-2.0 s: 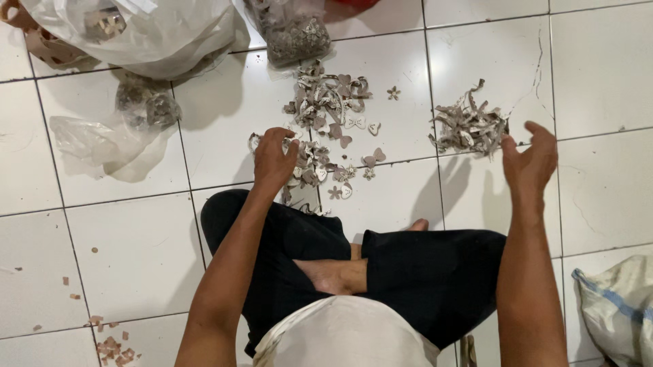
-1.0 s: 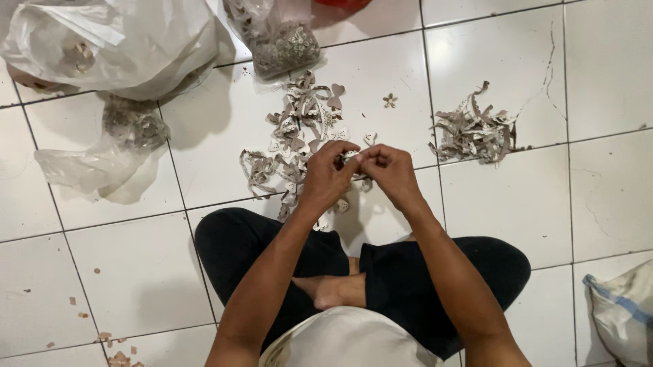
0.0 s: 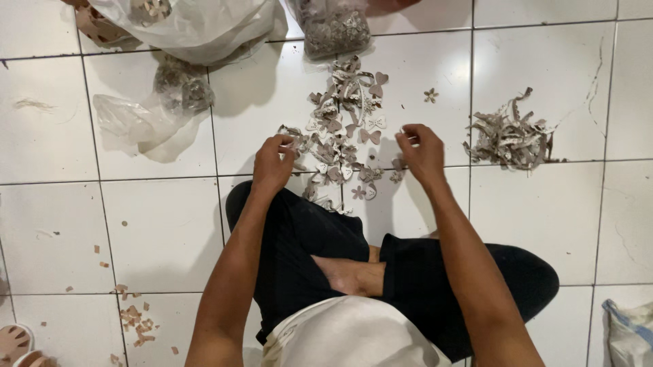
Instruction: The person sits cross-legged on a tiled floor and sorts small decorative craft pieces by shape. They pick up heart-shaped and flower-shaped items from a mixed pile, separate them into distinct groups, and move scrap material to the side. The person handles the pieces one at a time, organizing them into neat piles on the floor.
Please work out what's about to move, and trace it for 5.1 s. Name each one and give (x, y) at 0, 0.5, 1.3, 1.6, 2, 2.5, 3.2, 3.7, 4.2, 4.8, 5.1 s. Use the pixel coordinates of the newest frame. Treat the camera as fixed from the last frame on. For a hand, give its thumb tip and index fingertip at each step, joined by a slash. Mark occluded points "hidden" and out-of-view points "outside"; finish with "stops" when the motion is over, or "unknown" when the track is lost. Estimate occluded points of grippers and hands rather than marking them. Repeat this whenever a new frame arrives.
short gray scrap strip: hidden (377, 113) (370, 186) (526, 147) hidden hidden hidden hidden hidden hidden hidden
scalloped gray and white scrap strip: hidden hidden hidden hidden (329, 204) (327, 174) (365, 187) hidden hidden hidden hidden
left hand: (291, 152)/(291, 141) (295, 158)/(291, 149) (356, 207)/(356, 204) (306, 179)/(303, 171) (314, 189)/(311, 184) (313, 162)/(320, 165) (355, 201)/(353, 204) (335, 175)/(339, 176) (324, 174)/(324, 170) (273, 142)/(271, 144) (342, 205)/(343, 197)
right hand: (399, 137)/(405, 130) (381, 112)/(385, 111) (374, 175)/(372, 173) (516, 160)/(544, 146) (344, 211)/(346, 196) (372, 188)/(374, 178) (391, 171)/(387, 165) (534, 163)/(560, 148) (370, 209)/(373, 204) (383, 196)/(383, 188) (353, 204)/(353, 188)

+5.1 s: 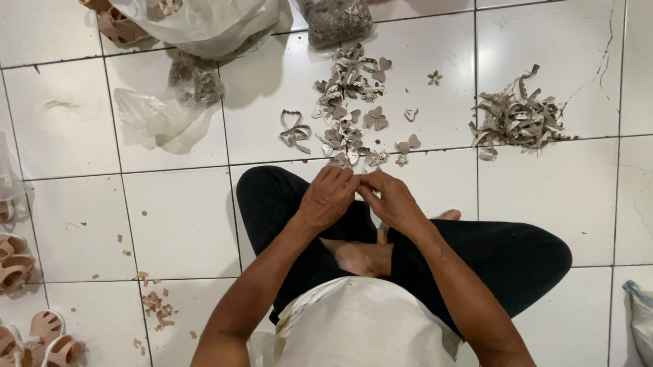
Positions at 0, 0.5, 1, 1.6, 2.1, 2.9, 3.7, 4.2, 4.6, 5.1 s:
curled gray scrap strip: (359, 180) (411, 189) hidden hidden hidden hidden hidden hidden hidden hidden
narrow gray scrap strip: hidden hidden hidden (348, 156) (380, 179) (403, 182) (528, 130) hidden hidden hidden
looped gray and white scrap strip: (291, 119) (291, 119) (291, 119) (291, 119) (291, 119) (291, 119) (291, 119) (291, 119) (286, 104) (278, 120)
left hand: (350, 190)/(351, 181) (386, 192)/(388, 187) (343, 146)/(331, 139) (325, 152)/(332, 151) (312, 130)/(320, 136) (286, 125)/(282, 124) (326, 167)/(325, 158) (318, 145)/(318, 135) (281, 123)/(278, 101) (279, 123)/(276, 121)
right hand: (360, 187)/(360, 173) (406, 199)/(409, 181) (549, 163)/(579, 145) (372, 185)/(378, 157) (379, 189)/(380, 184) (402, 192)/(397, 183) (520, 141)/(528, 126) (392, 152)/(396, 143) (367, 130)/(369, 127) (378, 149)/(382, 141)

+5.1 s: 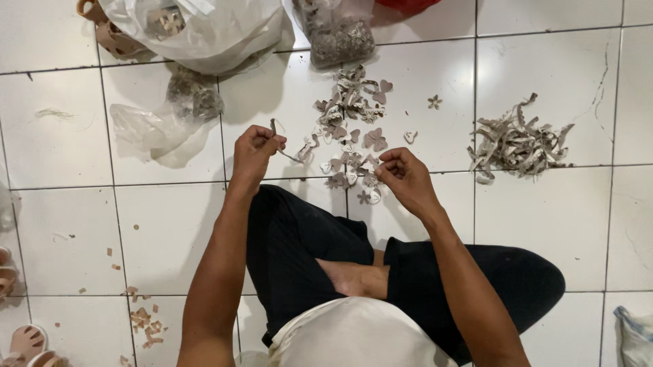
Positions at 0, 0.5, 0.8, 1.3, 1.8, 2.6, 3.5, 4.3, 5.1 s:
looped gray and white scrap strip: (279, 143) (362, 201) (378, 213) (492, 185) hidden hidden hidden hidden hidden
curved gray and white scrap strip: (305, 151) (305, 151) (305, 151) (301, 151) (297, 151) (309, 144) (371, 216) (416, 221) hidden
left hand: (278, 140)/(275, 138) (361, 190)/(363, 181) (375, 205)/(376, 197) (311, 151)/(310, 149) (294, 157)/(293, 138) (307, 151)/(310, 147) (368, 212)/(371, 209) (409, 213)/(413, 204) (380, 189)/(384, 165)
right hand: (377, 170)/(381, 162) (363, 203)/(357, 199) (389, 203)/(369, 207) (497, 187)/(500, 179) (398, 162)/(403, 150) (370, 131)/(365, 123) (374, 227)/(374, 216) (423, 207)/(408, 207) (483, 158)/(491, 140)

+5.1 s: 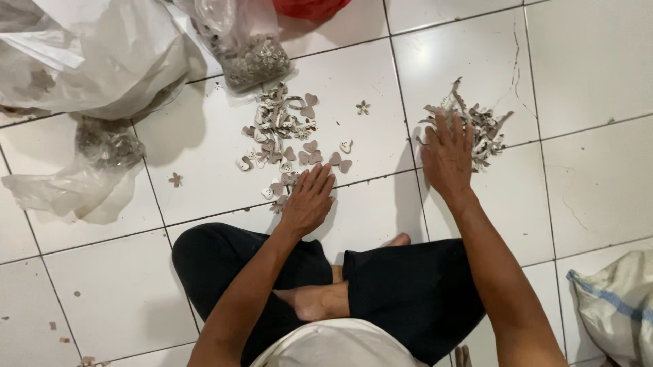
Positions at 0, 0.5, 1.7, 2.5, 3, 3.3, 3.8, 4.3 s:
white patterned scrap strip: hidden hidden (311, 182) (318, 188) (488, 158) hidden hidden hidden
left hand: (333, 199)/(332, 175) (272, 145)/(264, 135) (313, 193)/(305, 165) (299, 176)/(312, 164) (255, 147)/(255, 140) (285, 149)/(277, 147) (260, 164)/(255, 158) (280, 168)/(288, 156)
right hand: (425, 150)/(430, 131) (325, 169)/(328, 149) (315, 186)/(316, 184) (324, 209)/(324, 203) (479, 160)/(487, 150) (413, 158)/(418, 147) (296, 119)/(295, 114) (307, 129)/(305, 125)

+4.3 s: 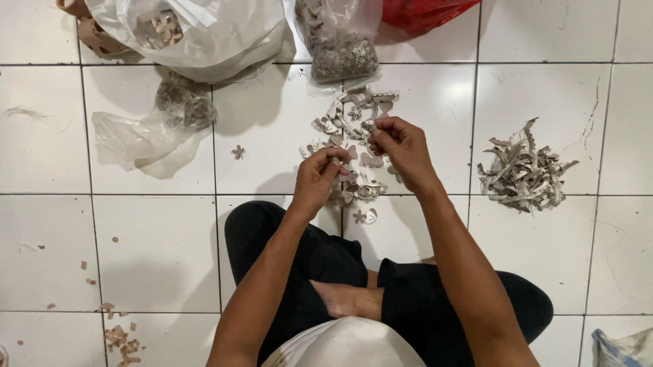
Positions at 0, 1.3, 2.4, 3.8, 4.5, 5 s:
long gray and white scrap strip: hidden hidden (313, 121) (478, 231) (509, 204) hidden
left hand: (339, 163)/(349, 154) (327, 152)/(327, 138) (313, 127)/(311, 129) (432, 255)/(426, 253) (412, 228)/(409, 218) (356, 199)/(353, 192)
right hand: (377, 133)/(375, 128) (496, 161)/(498, 156) (401, 147)/(395, 138) (506, 216)/(508, 210) (519, 205)/(523, 198) (412, 117)/(417, 113)

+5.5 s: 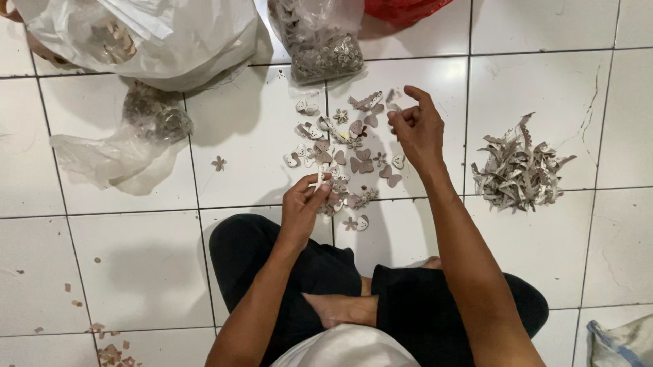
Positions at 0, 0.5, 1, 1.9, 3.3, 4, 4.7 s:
bunch of gray and white scrap strips: (320, 180) (355, 214) (368, 231) (512, 222) stops
jagged gray scrap strip: (365, 101) (365, 101) (365, 101) (365, 101) (441, 240) hidden hidden
left hand: (327, 185)/(333, 179) (347, 211)/(362, 214) (363, 218)/(372, 221) (321, 143)/(330, 129) (414, 257)/(410, 252) (330, 194)/(326, 173) (315, 126)/(291, 99)
right hand: (393, 114)/(401, 101) (358, 229)/(363, 213) (383, 263)/(386, 250) (383, 129)/(385, 115) (453, 225)/(454, 223) (353, 214)/(390, 169) (366, 126)/(386, 96)

